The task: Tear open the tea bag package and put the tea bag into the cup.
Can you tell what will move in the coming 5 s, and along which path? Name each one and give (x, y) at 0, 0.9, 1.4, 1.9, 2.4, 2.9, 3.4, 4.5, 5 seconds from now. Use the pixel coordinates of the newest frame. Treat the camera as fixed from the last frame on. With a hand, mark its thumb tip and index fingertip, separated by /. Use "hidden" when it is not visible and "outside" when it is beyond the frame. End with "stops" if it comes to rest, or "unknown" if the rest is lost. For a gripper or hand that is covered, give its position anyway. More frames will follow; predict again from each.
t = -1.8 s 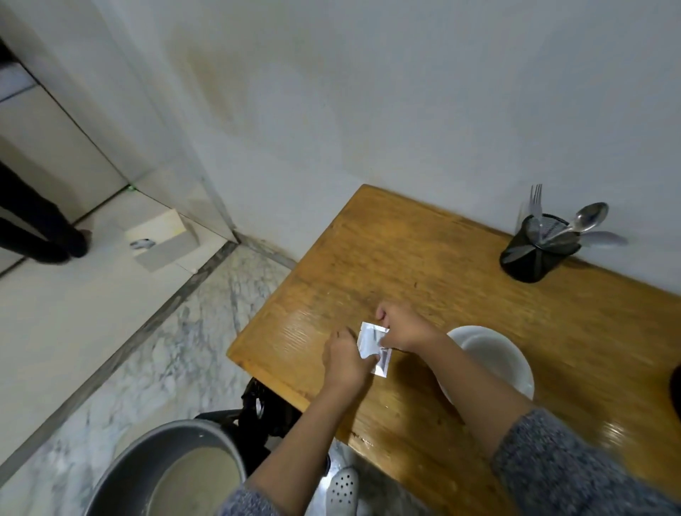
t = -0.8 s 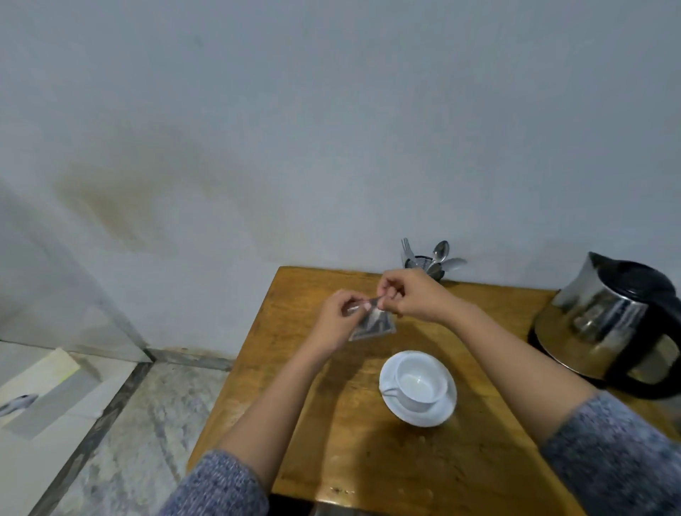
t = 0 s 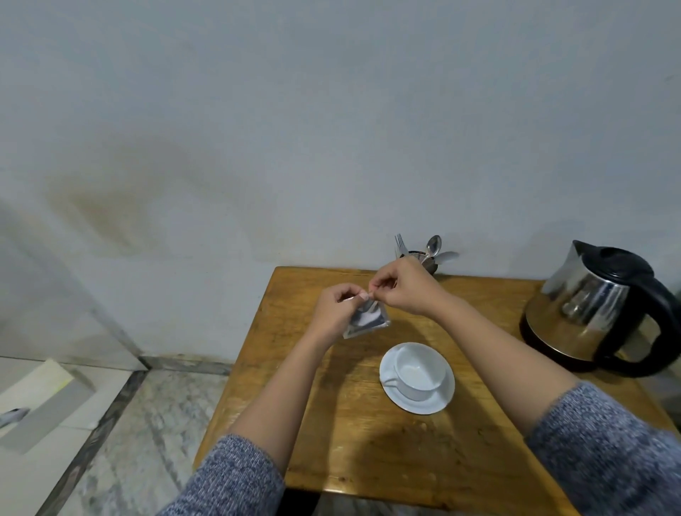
silver foil sachet: (366, 318) (269, 326) (258, 332) (298, 332) (408, 304) (438, 353) (422, 351) (410, 352) (414, 350)
left hand: (367, 295)/(371, 299) (261, 310)/(267, 310) (250, 321)/(251, 320) (290, 317)/(292, 314) (392, 302)/(389, 292) (420, 346)/(433, 337) (415, 347)/(418, 345) (400, 351)/(400, 348) (401, 349)/(402, 348)
right hand: (376, 293)/(371, 300) (301, 342)/(301, 347) (315, 389)/(302, 388) (301, 380)/(306, 354) (421, 307)/(421, 308) (445, 343)/(446, 341) (426, 346)/(425, 342) (423, 355)/(429, 360) (427, 354)/(432, 352)

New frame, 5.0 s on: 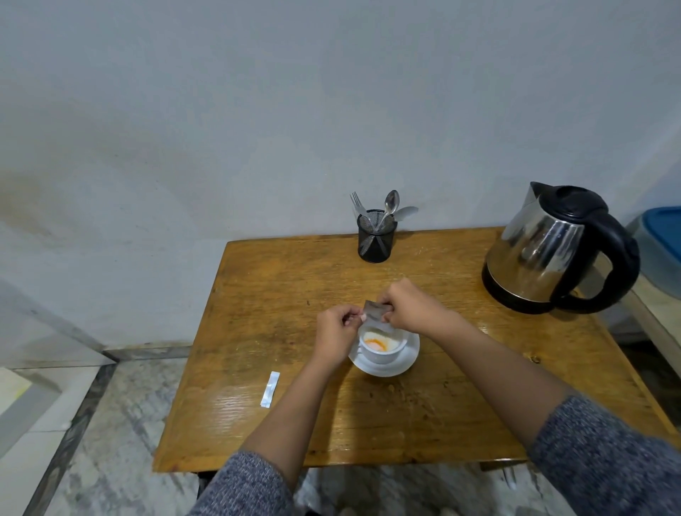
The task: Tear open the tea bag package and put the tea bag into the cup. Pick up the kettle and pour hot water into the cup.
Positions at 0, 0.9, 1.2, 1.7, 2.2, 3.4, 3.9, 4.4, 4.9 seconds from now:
silver foil sachet: (376, 315) (284, 373) (286, 386) stops
steel and black electric kettle: (551, 250) (551, 250) (551, 250) (551, 250) (551, 250) (540, 239) (475, 302) (479, 318) (482, 320)
left hand: (362, 316)/(363, 314) (265, 381)/(269, 372) (272, 388)/(277, 380) (325, 349)/(329, 340) (353, 335)/(363, 337) (355, 334)/(365, 333) (352, 333)/(360, 333) stops
right hand: (388, 318)/(391, 316) (296, 373)/(296, 359) (297, 388)/(294, 377) (365, 298)/(356, 271) (642, 217)/(633, 219) (633, 210)/(623, 229) (537, 244)/(538, 280) (515, 251)/(532, 285) (506, 251)/(526, 284)

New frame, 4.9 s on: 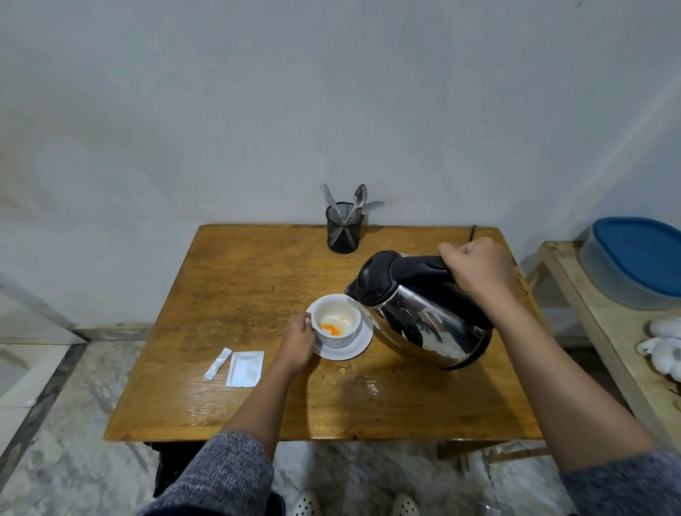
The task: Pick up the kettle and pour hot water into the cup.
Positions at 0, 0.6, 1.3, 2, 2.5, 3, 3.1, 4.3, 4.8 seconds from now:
right hand: (445, 245)/(457, 275) (439, 245)/(453, 271) (431, 244)/(446, 270) (424, 242)/(440, 266) (424, 243)/(438, 265) (427, 243)/(441, 267) (427, 243)/(440, 267) (432, 244)/(446, 268) (426, 245)/(441, 269)

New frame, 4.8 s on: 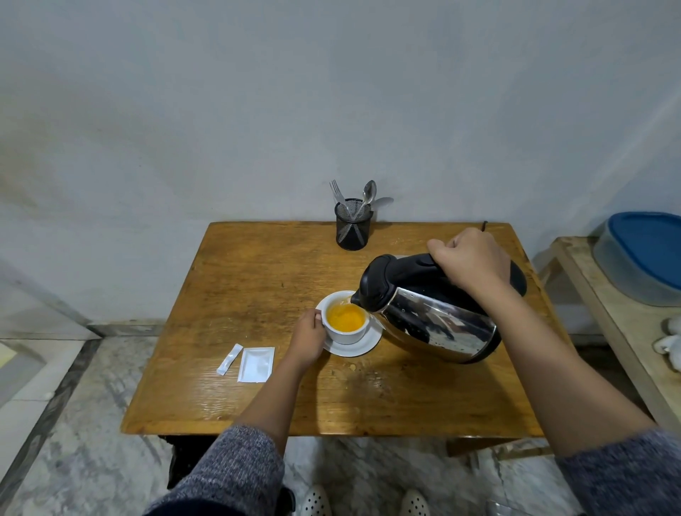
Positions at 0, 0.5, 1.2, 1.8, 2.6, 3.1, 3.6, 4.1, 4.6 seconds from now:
steel and black electric kettle: (430, 307) (430, 308) (440, 307) (457, 307) (518, 246) (511, 247) (499, 248) (502, 248) (512, 250)
right hand: (436, 241)/(452, 265) (437, 240)/(452, 264) (463, 242)/(481, 268) (529, 257)/(521, 285) (619, 242)/(605, 253) (610, 250)/(597, 257) (590, 245)/(579, 255) (597, 251)/(569, 259) (563, 256)/(585, 233)

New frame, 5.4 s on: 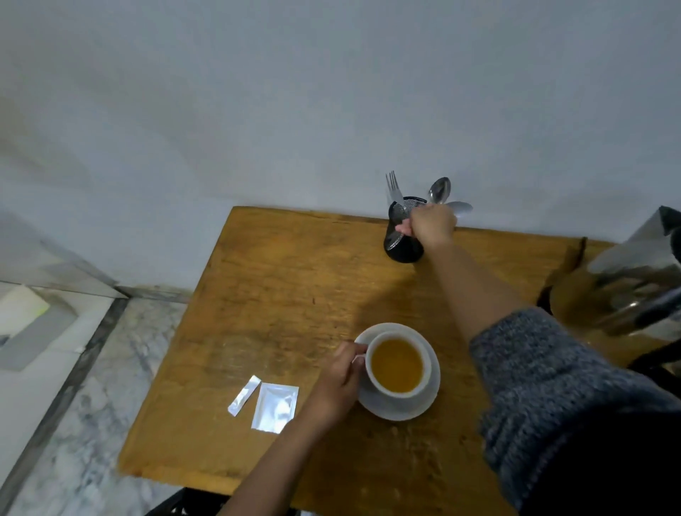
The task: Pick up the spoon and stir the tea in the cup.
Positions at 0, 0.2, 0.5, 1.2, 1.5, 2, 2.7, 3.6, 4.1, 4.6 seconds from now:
metal spoon: (431, 203) (429, 201) (423, 198) (419, 278) (436, 353) (419, 363) (410, 366) (402, 367) (412, 364) (411, 354)
right hand: (415, 213)/(409, 215) (413, 212)/(414, 213) (415, 212)/(412, 218) (432, 287)/(435, 293) (452, 352)/(455, 364) (427, 356)/(421, 356) (405, 348)/(403, 355) (404, 347)/(404, 363) (412, 347)/(412, 356) (414, 340)/(412, 349)

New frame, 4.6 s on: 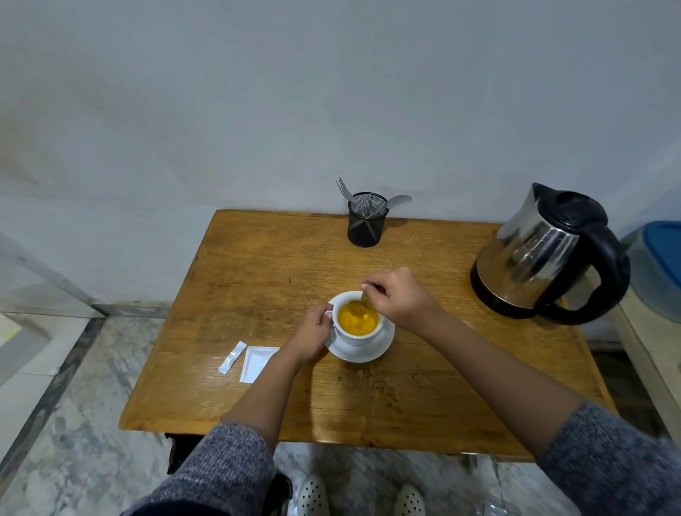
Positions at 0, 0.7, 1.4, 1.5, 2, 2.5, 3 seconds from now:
metal spoon: (365, 297) (368, 295) (365, 296) (365, 296) (397, 283) (421, 311) (413, 322)
left hand: (331, 313)/(341, 313) (331, 312)/(341, 313) (331, 315)/(342, 314) (331, 315)/(342, 313) (330, 315)/(342, 313) (331, 313)/(342, 312) (328, 314)/(328, 301)
right hand: (365, 283)/(365, 293) (373, 279)/(372, 292) (366, 290)/(361, 293) (368, 297)/(361, 297) (428, 263)/(417, 263) (444, 331)/(442, 330) (422, 354)/(421, 345)

